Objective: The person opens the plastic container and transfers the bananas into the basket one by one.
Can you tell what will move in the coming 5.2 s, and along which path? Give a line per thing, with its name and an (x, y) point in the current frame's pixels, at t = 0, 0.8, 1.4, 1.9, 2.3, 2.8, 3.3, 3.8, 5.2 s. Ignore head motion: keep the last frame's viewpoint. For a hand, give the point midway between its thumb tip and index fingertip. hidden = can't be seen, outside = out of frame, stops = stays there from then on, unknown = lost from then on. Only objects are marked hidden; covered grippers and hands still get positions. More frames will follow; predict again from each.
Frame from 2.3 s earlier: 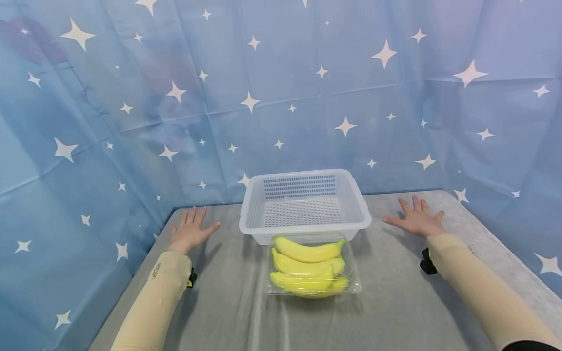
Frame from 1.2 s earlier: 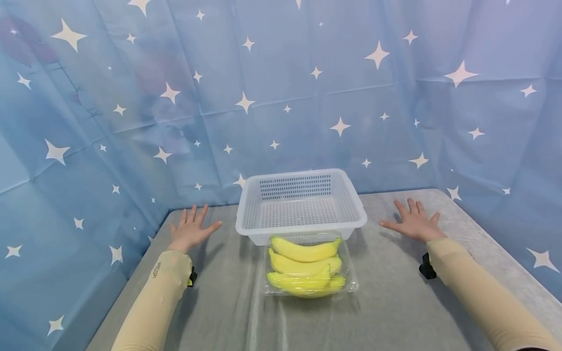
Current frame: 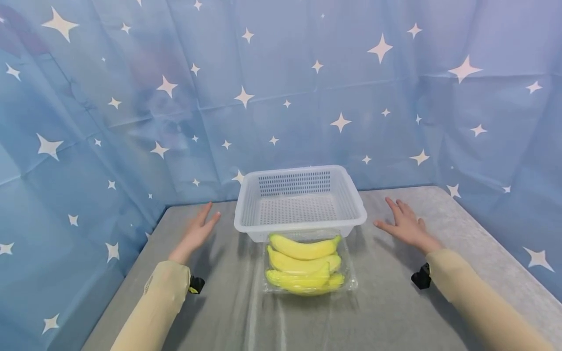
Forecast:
left hand: (220, 208) (245, 236) (268, 252) (269, 256) (269, 259) stops
right hand: (389, 209) (394, 211) (362, 228) (329, 259) (302, 274) (297, 277) stops

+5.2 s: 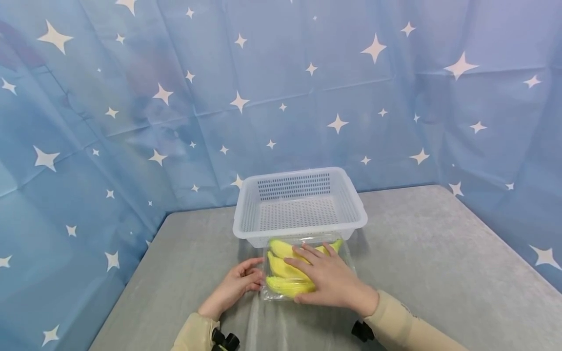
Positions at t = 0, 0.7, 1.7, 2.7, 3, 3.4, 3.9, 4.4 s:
right hand: (296, 279) (298, 280) (299, 280) (299, 281) (299, 281) (298, 282) (289, 283) (279, 283)

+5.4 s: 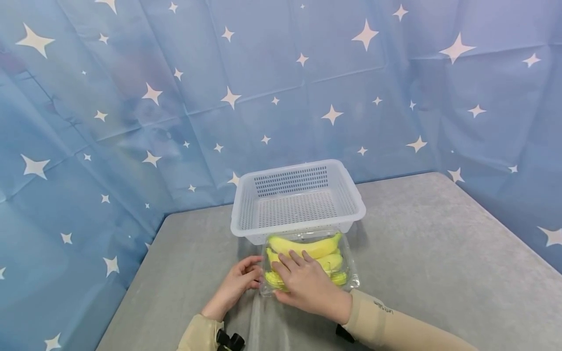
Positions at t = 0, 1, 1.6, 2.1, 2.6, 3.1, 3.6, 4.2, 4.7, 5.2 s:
right hand: (280, 279) (277, 279) (276, 277) (277, 277) (277, 276) (277, 275) (277, 275) (276, 274) (295, 272) (327, 270)

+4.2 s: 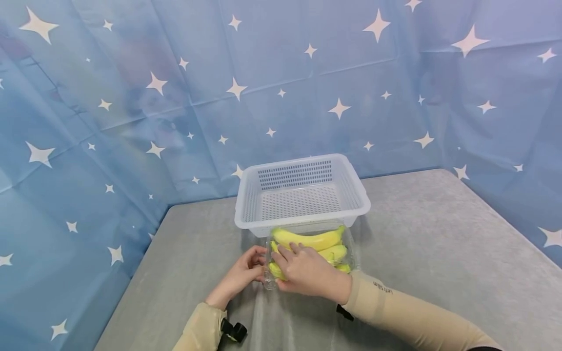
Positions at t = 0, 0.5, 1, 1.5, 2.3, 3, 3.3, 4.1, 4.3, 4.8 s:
clear plastic clamshell container: (311, 256) (310, 258) (310, 258) (311, 259) (311, 260) (311, 266) (312, 271) (309, 280) stops
left hand: (274, 261) (276, 260) (276, 260) (276, 261) (277, 268) (275, 281) (274, 286) (263, 284) (261, 281) (258, 276)
right hand: (281, 268) (299, 266) (332, 265) (337, 262) (337, 254) (337, 258) (338, 255) (341, 243) (343, 242) (348, 235)

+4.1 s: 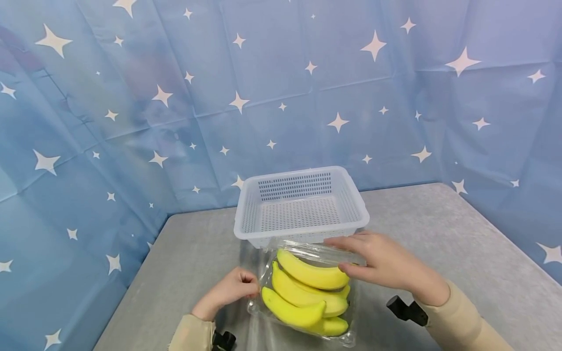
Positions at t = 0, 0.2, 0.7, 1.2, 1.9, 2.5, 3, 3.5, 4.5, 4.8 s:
left hand: (261, 294) (259, 292) (256, 286) (256, 280) (260, 275) (251, 289) (252, 284) (250, 276) (253, 262) (254, 261)
right hand: (340, 253) (341, 252) (346, 244) (352, 239) (364, 240) (372, 235) (372, 240) (380, 249) (397, 277) (398, 281)

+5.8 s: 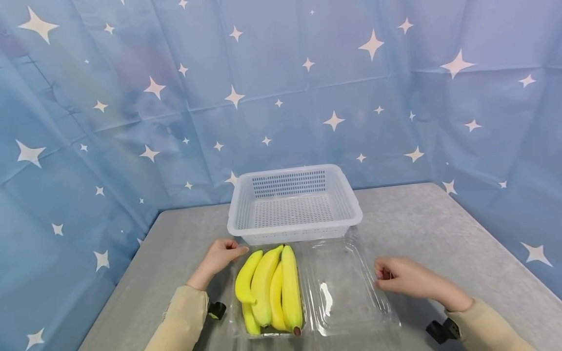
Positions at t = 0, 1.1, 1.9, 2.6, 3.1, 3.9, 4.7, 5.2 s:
left hand: (248, 255) (250, 249) (251, 250) (246, 262) (246, 267) stops
right hand: (385, 282) (380, 280) (376, 283) (381, 278) (358, 273) (300, 285) (298, 298) (293, 300)

